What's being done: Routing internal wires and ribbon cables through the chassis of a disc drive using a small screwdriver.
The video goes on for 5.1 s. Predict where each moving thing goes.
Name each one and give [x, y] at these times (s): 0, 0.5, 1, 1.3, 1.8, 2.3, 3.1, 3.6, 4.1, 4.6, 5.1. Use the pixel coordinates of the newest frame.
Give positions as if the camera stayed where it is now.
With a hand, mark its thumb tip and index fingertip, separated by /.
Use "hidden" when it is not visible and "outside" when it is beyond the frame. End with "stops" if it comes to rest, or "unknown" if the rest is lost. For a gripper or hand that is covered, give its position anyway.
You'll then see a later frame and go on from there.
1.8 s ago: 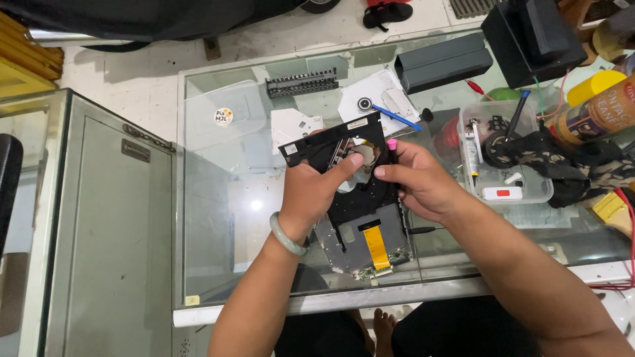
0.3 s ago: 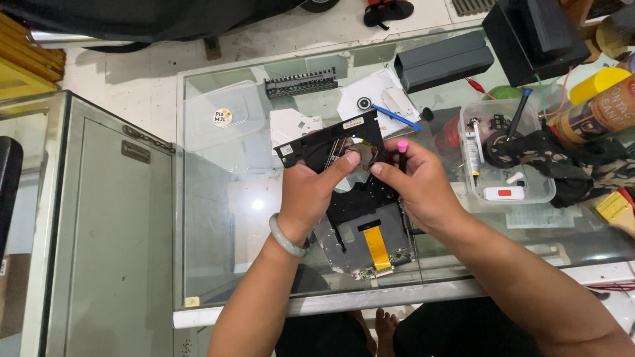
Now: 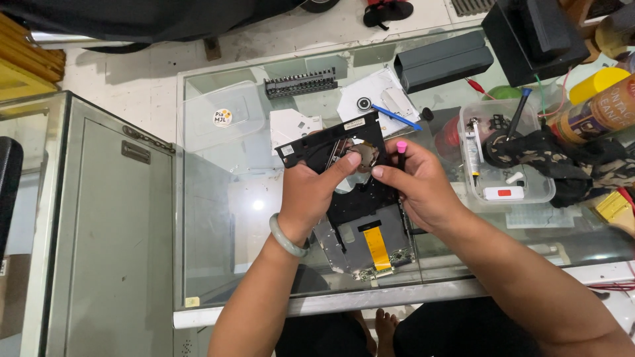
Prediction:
opened slim disc drive: [352, 196] [351, 196] [351, 197] [351, 196] [352, 194] [356, 198] [357, 196] [356, 196] [358, 200] [362, 208] [369, 211]
small pink-capped screwdriver: [402, 156] [401, 157] [402, 158] [406, 160] [406, 172] [408, 177] [411, 170] [410, 172] [422, 173] [394, 201] [387, 184]
left hand: [357, 160]/[346, 155] [362, 154]/[353, 148] [357, 155]/[348, 143] [356, 153]/[351, 142] [349, 152]/[347, 146] [357, 158]/[351, 148] [368, 168]/[357, 139] [360, 170]/[347, 148] [351, 151]/[351, 139] [357, 155]/[364, 144] [348, 176]/[358, 148]
right hand: [373, 169]/[376, 154] [372, 166]/[376, 149] [372, 167]/[376, 149] [377, 168]/[388, 142] [384, 169]/[377, 167] [381, 169]/[384, 172] [386, 168]/[385, 167] [383, 171]/[384, 171] [396, 161]/[390, 155] [374, 181]/[367, 167] [378, 167]/[364, 150]

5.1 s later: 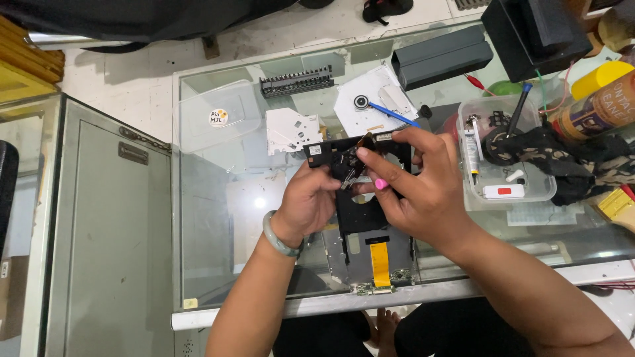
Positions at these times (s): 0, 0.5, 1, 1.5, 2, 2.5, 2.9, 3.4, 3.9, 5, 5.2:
opened slim disc drive: [366, 212] [365, 211] [375, 216] [379, 214] [384, 209] [371, 206] [361, 208] [355, 206] [349, 205] [346, 211] [346, 210]
small pink-capped screwdriver: [384, 185] [382, 183] [402, 178] [389, 168] [409, 148] [400, 147] [393, 153] [390, 153] [391, 156] stops
left hand: [345, 177]/[355, 148] [345, 162]/[357, 141] [343, 156]/[379, 155] [336, 139]/[373, 154] [359, 154]/[335, 118] [364, 156]/[358, 136] [363, 155]/[367, 143] [359, 155]/[364, 147] [357, 154]/[360, 147] [356, 166]/[359, 162] [358, 168]/[359, 164]
right hand: [374, 167]/[359, 151] [376, 168]/[359, 150] [379, 161]/[378, 142] [367, 160]/[358, 144] [382, 147]/[384, 142] [379, 148]/[380, 150] [377, 155]/[376, 155] [375, 156]/[374, 157] [373, 154]/[374, 156] [367, 163]/[366, 164] [367, 167]/[366, 165]

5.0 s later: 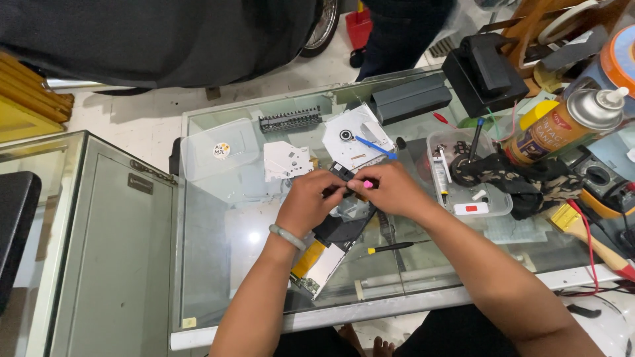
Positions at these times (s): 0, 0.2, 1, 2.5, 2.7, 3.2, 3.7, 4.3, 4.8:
opened slim disc drive: [334, 228] [335, 227] [333, 226] [331, 221] [332, 220] [334, 219] [334, 220] [343, 198] [341, 205]
small pink-capped screwdriver: [371, 184] [372, 182] [375, 180] [361, 195] [361, 194] [363, 194] [385, 169] [380, 167] [374, 172]
left hand: [342, 188]/[345, 185] [344, 190]/[345, 186] [344, 215]/[347, 195] [341, 212]/[339, 201] [340, 212]/[339, 201] [330, 188]/[317, 175] [332, 195]/[323, 179] [331, 176]/[321, 161] [343, 177]/[323, 164]
right hand: [351, 185]/[351, 187] [352, 190]/[351, 188] [354, 204]/[355, 196] [353, 205]/[355, 195] [351, 206]/[354, 195] [356, 203]/[351, 188] [373, 168]/[371, 167] [350, 174]/[351, 170] [343, 180]/[343, 177]

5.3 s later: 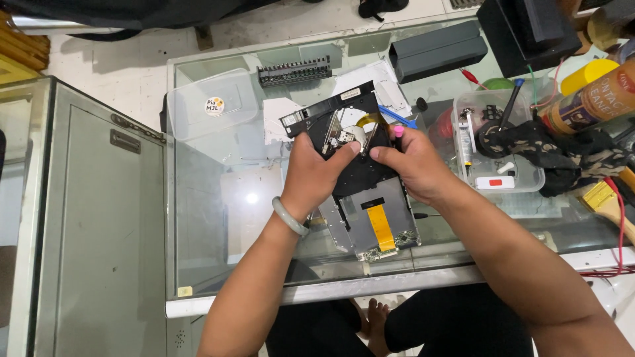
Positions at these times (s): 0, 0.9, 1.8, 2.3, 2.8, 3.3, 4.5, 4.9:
left hand: [348, 144]/[327, 136] [369, 145]/[347, 135] [362, 141]/[343, 117] [356, 142]/[338, 129] [357, 142]/[342, 128] [359, 142]/[343, 129] [352, 147]/[331, 143] [361, 140]/[341, 128]
right hand: [365, 153]/[366, 143] [362, 152]/[370, 154] [363, 145]/[364, 142] [361, 144]/[374, 156] [370, 139]/[376, 150] [368, 142]/[382, 159] [372, 142]/[379, 151] [373, 144]/[376, 152]

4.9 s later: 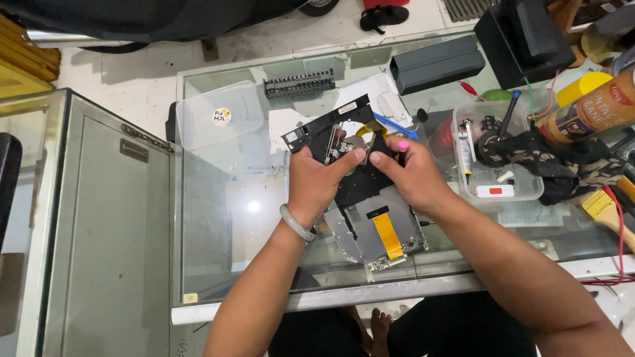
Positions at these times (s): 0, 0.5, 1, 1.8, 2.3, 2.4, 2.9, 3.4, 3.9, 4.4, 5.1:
opened slim disc drive: [357, 183] [362, 183] [361, 184] [362, 187] [363, 187] [363, 186] [364, 182] [366, 182] [385, 177] [366, 184] [344, 174]
small pink-capped screwdriver: [403, 151] [407, 148] [408, 149] [409, 155] [409, 152] [410, 150] [416, 146] [420, 146] [438, 135] [417, 152] [440, 146]
left hand: [363, 150]/[344, 138] [355, 149]/[349, 138] [364, 148]/[358, 140] [367, 161]/[353, 136] [368, 163]/[356, 141] [370, 161]/[356, 143] [350, 156]/[336, 152] [344, 143]/[344, 156] [370, 158]/[343, 132] [372, 163]/[339, 132] [318, 136]/[366, 123]
right hand: [375, 154]/[378, 161] [377, 143]/[369, 151] [384, 150]/[376, 155] [374, 146]/[382, 168] [383, 147]/[391, 169] [382, 146]/[388, 166] [395, 132]/[381, 145] [396, 132]/[387, 149] [399, 114]/[394, 132] [375, 152]/[379, 145] [411, 127]/[407, 125]

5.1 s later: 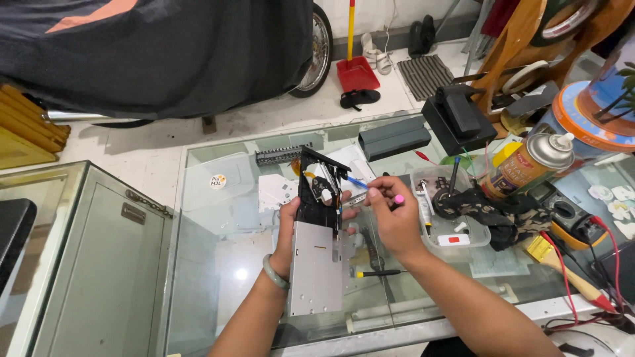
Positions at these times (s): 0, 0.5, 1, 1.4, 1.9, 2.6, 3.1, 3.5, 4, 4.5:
small pink-capped screwdriver: [396, 202] [400, 190] [394, 198] [394, 197] [392, 189] [400, 184] [409, 185] [406, 187] [401, 189] [395, 191]
left hand: [298, 196]/[338, 186] [273, 191]/[350, 182] [277, 194]/[353, 193] [278, 189]/[354, 192] [282, 190]/[357, 193] [285, 188]/[360, 194] stops
right hand: [372, 188]/[369, 187] [381, 181]/[375, 181] [378, 187]/[368, 189] [379, 185]/[368, 188] [380, 182]/[368, 188] [390, 176]/[377, 188] [399, 175]/[383, 182] [404, 176]/[381, 183] [399, 176]/[378, 184] [387, 186]/[373, 190]

